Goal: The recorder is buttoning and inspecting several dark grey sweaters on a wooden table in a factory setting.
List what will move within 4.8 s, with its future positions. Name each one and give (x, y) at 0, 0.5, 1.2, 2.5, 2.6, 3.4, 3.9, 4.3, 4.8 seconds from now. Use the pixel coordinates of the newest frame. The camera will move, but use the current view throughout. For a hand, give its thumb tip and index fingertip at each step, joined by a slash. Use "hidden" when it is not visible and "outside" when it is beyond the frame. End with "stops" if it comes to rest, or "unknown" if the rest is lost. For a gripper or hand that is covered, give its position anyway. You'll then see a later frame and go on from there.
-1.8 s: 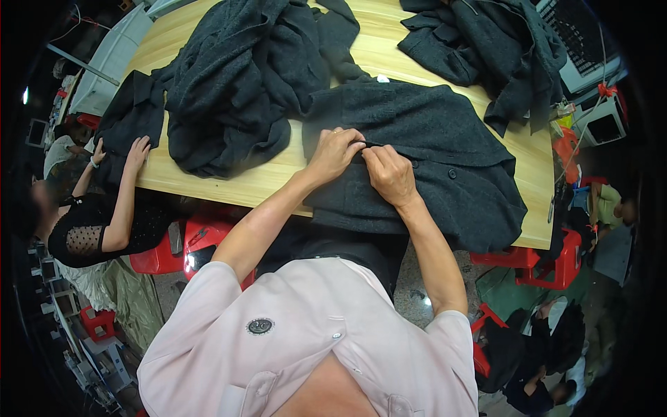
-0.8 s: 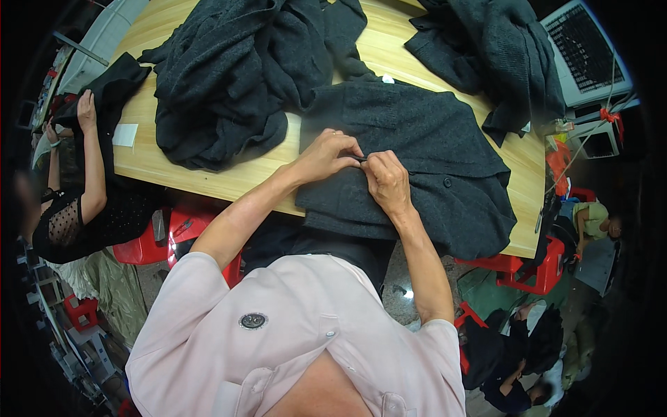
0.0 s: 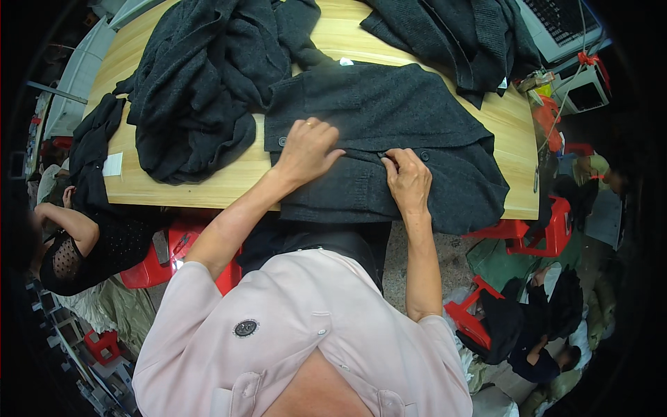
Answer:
dark grey buttoned sweater: (386, 144) (390, 145) (386, 141) (396, 150) (400, 149) (396, 148) (387, 145) (389, 143) (371, 146)
left hand: (340, 151)/(331, 143) (369, 140)/(368, 135) (382, 142)/(382, 137) (373, 159)/(370, 149) (395, 156)/(395, 146) (418, 145)/(415, 141) (415, 169)/(416, 156) (414, 158)/(416, 154) (413, 199)/(423, 161)
right hand: (388, 159)/(392, 156) (385, 151)/(387, 145) (387, 150)/(388, 148) (422, 169)/(425, 164) (423, 170)/(427, 161) (424, 157)/(425, 154) (418, 166)/(424, 166) (422, 163)/(427, 166) (474, 178)/(500, 184)

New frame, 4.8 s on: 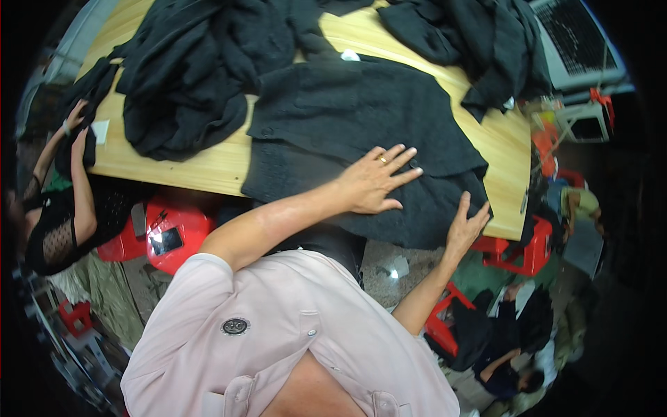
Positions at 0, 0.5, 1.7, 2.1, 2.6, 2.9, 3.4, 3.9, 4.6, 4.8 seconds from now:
dark grey buttoned sweater: (367, 146) (363, 148) (70, 74) (98, 97) stops
dark grey buttoned sweater: (214, 52) (214, 52) (214, 52) (202, 19) (188, 24) (297, 57) (341, 107) (393, 140) (372, 155) (378, 156)
left hand: (401, 205)/(417, 169) (374, 208)/(383, 143) unknown
right hand: (465, 193)/(489, 203) (447, 160)/(464, 153) unknown

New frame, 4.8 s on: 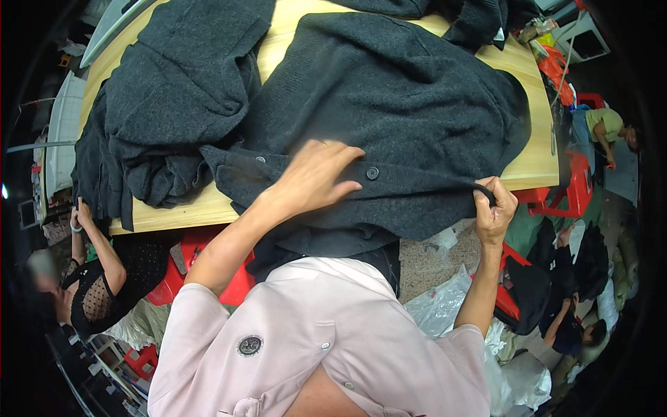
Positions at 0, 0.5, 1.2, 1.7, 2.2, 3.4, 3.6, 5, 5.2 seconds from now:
dark grey buttoned sweater: (380, 136) (410, 138) (393, 116) (395, 126) (383, 133) (368, 131) (365, 130) (371, 139) (375, 141)
left hand: (355, 185)/(357, 151) (311, 141)/(290, 122) (384, 184)/(392, 135) (472, 57)/(470, 48) (328, 42)/(345, 30) (297, 127)/(296, 123) (296, 132)/(294, 127) (298, 158)/(297, 149) (286, 144)/(288, 141)
right hand: (480, 192)/(483, 196) (502, 187)/(506, 192) (516, 71)/(519, 69) (534, 110)/(539, 103) (532, 99)/(538, 88) (309, 151)/(306, 137) (304, 155)/(301, 141) (308, 150)/(310, 154) (306, 154)/(305, 155)

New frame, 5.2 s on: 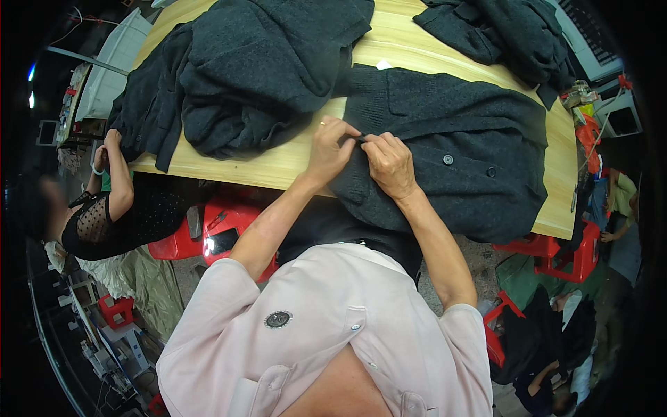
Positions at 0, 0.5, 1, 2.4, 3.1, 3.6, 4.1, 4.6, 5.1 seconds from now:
left hand: (352, 137)/(355, 134) (382, 140)/(387, 127) (408, 135)/(410, 130) (399, 132)/(395, 135) (405, 141)/(401, 137) (390, 159)/(392, 145) (392, 158)/(394, 147) (386, 147)/(387, 144) (380, 161)/(395, 152)
right hand: (369, 150)/(369, 151) (394, 156)/(398, 145) (416, 152)/(413, 150) (407, 158)/(407, 154) (411, 155)/(411, 151) (401, 159)/(403, 153) (401, 156)/(404, 157) (398, 154)/(404, 158) (408, 156)/(411, 152)

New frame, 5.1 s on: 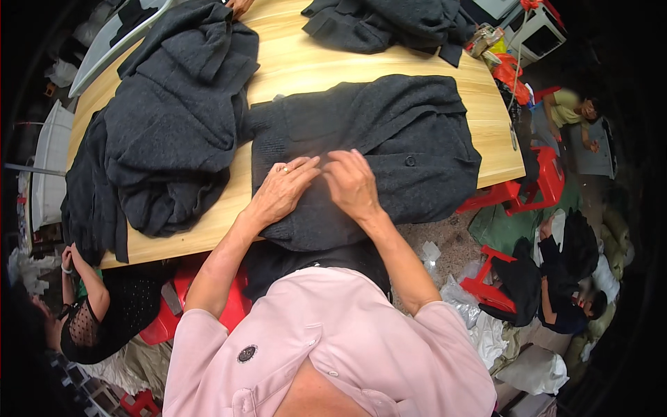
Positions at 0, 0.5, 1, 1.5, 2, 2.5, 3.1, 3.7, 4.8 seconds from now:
left hand: (306, 185)/(316, 172) (338, 160)/(342, 152) (358, 156)/(359, 152) (362, 166)/(359, 160) (357, 161)/(355, 157) (358, 175)/(358, 165) (401, 147)/(398, 142) (402, 159)/(400, 152) (393, 177)/(398, 164)
right hand: (330, 172)/(330, 167) (362, 174)/(361, 161) (368, 167)/(369, 163) (369, 163)/(370, 163) (366, 163)/(367, 160) (403, 167)/(406, 160) (409, 165)/(408, 156) (407, 163)/(408, 164) (439, 164)/(447, 159)

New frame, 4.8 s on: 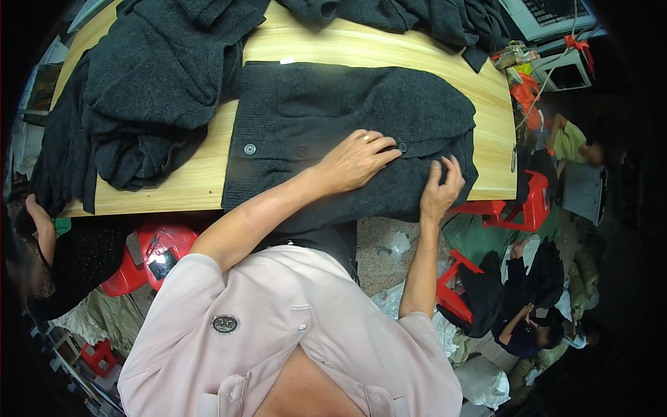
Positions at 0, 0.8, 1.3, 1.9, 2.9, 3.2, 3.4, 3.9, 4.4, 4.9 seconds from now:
dark grey buttoned sweater: (349, 141) (340, 135) (296, 158) hidden (57, 153) stops
dark grey buttoned sweater: (167, 68) (167, 68) (167, 68) (167, 68) (147, 44) outside (253, 50) (296, 102) (260, 83) hidden
left hand: (384, 165)/(393, 153) (302, 198)/(290, 143) (249, 215)/(241, 203) unknown
right hand: (434, 162)/(444, 159) (441, 122)/(454, 117) (373, 107)/(378, 92) unknown

